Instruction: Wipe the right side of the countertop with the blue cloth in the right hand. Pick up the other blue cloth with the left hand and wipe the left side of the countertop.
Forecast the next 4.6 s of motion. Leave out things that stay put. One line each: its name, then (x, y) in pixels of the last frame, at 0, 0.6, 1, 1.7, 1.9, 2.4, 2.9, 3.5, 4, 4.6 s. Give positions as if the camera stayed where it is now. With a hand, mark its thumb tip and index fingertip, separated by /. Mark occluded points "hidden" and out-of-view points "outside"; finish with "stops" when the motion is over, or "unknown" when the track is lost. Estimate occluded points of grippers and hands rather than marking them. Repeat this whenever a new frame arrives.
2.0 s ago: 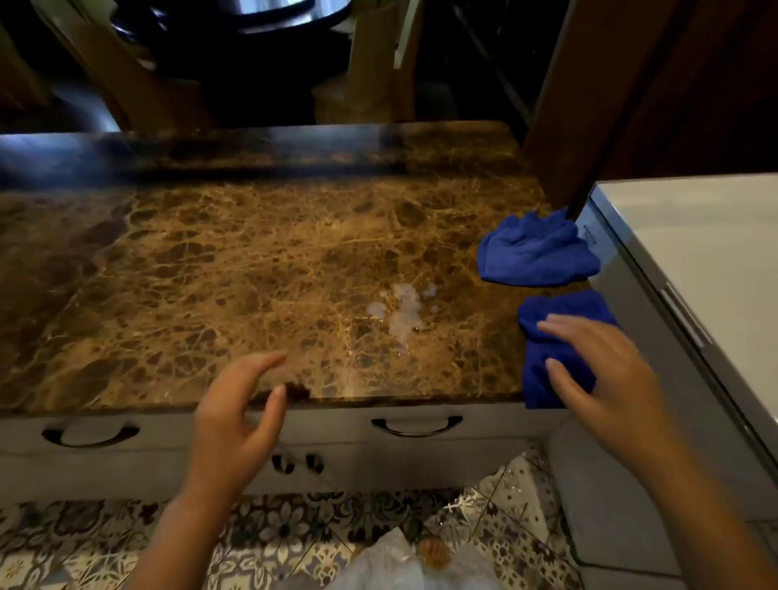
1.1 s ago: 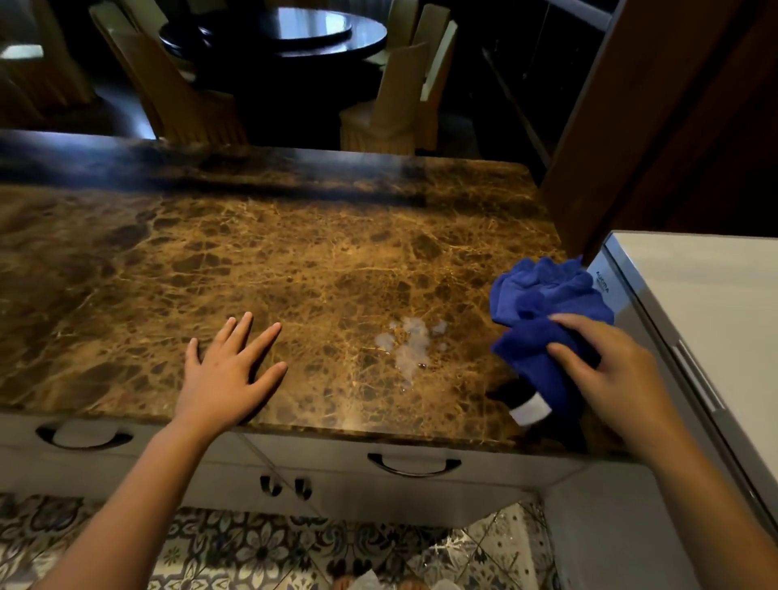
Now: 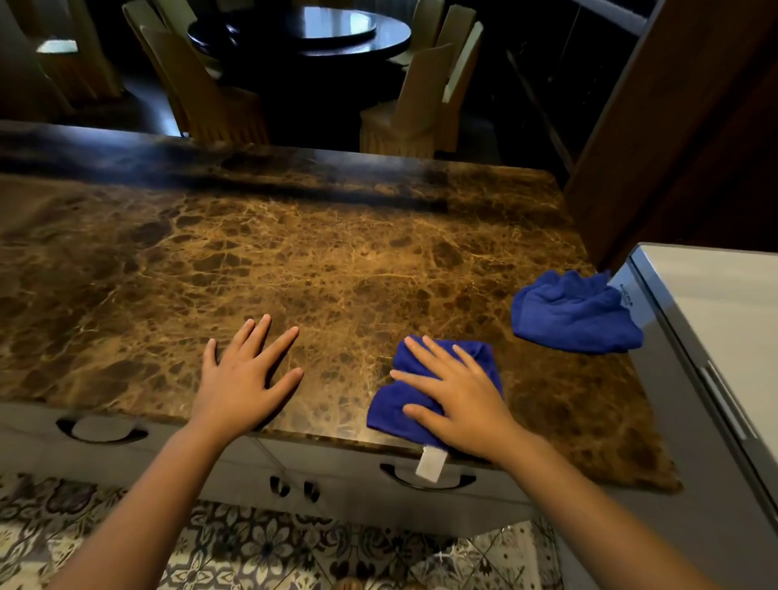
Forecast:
dark blue cloth with white tag: (433, 392) (414, 326) (378, 428) (397, 462) (455, 474) (607, 427) (604, 437) (617, 433) stops
left hand: (299, 365)/(295, 323) (299, 365)/(295, 324) (299, 365)/(295, 324) (301, 363)/(297, 322) (300, 360)/(296, 321) (312, 352)/(298, 324) (313, 356)/(297, 324) (313, 357)/(296, 325) (569, 324)/(576, 281) (585, 333)/(596, 304)
right hand: (401, 404)/(390, 367) (381, 330)/(395, 293) (359, 451)/(355, 381) (410, 482)/(383, 455) (469, 466)/(444, 427) (615, 422)/(596, 369) (561, 443)/(584, 380) (556, 427)/(573, 366) stops

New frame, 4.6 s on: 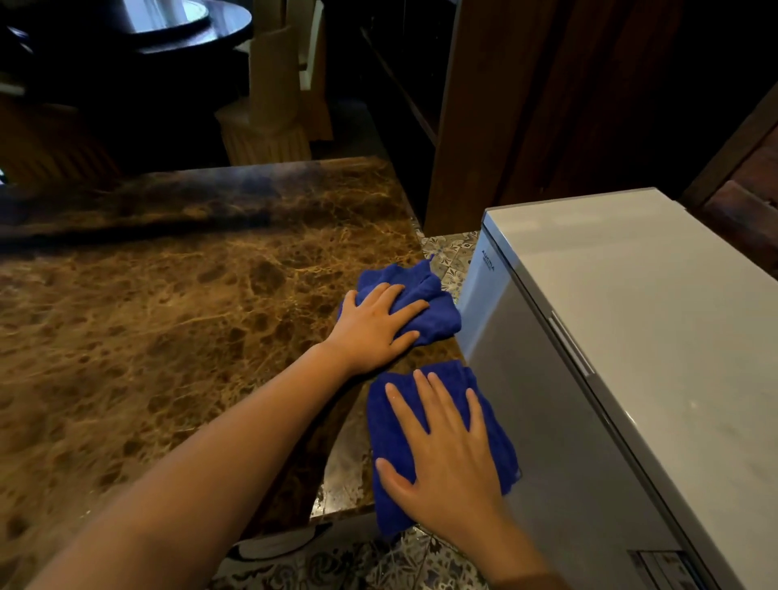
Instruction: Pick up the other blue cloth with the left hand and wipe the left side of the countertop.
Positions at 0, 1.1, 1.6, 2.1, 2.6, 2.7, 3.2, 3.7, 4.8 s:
lighter blue cloth with loop: (404, 305) (96, 373) (111, 355) (137, 399) (165, 509) (163, 533) (89, 400) (196, 334) (214, 572)
left hand: (416, 331)/(424, 297) (89, 408)/(111, 366) (123, 372)/(133, 327) (153, 419)/(180, 371) (172, 558)/(211, 495) (163, 587)/(206, 525) (67, 431)/(91, 386) (223, 341)/(240, 309) outside/(256, 574)
right hand: (378, 458)/(394, 385) (313, 446)/(310, 393) (344, 431)/(333, 388) (372, 425)/(375, 363) (379, 422)/(375, 365) stops

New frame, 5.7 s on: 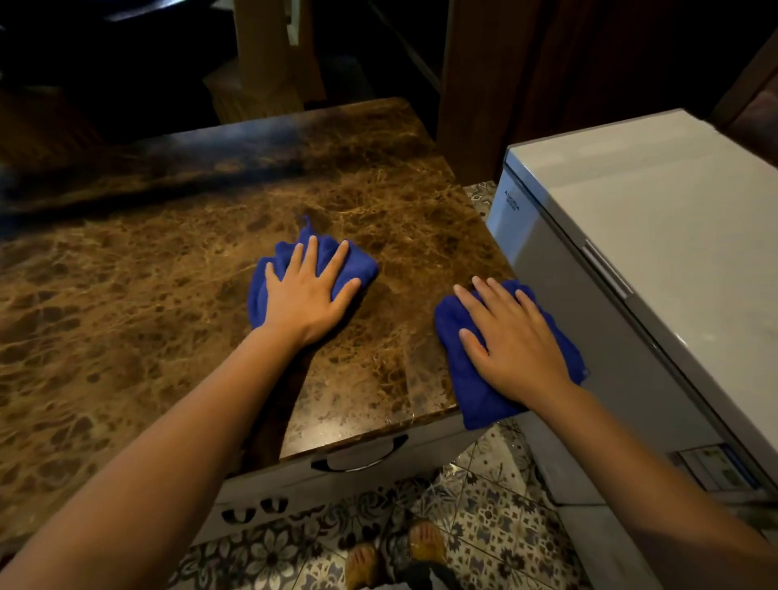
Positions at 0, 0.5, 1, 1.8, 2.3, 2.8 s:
lighter blue cloth with loop: (311, 280) (374, 343) (385, 395) (388, 466) (415, 296) (445, 240)
left hand: (356, 279)/(342, 240) (413, 354)/(415, 307) (427, 432)/(444, 382) (398, 493)/(427, 463) (406, 324)/(425, 277) (447, 253)/(457, 219)

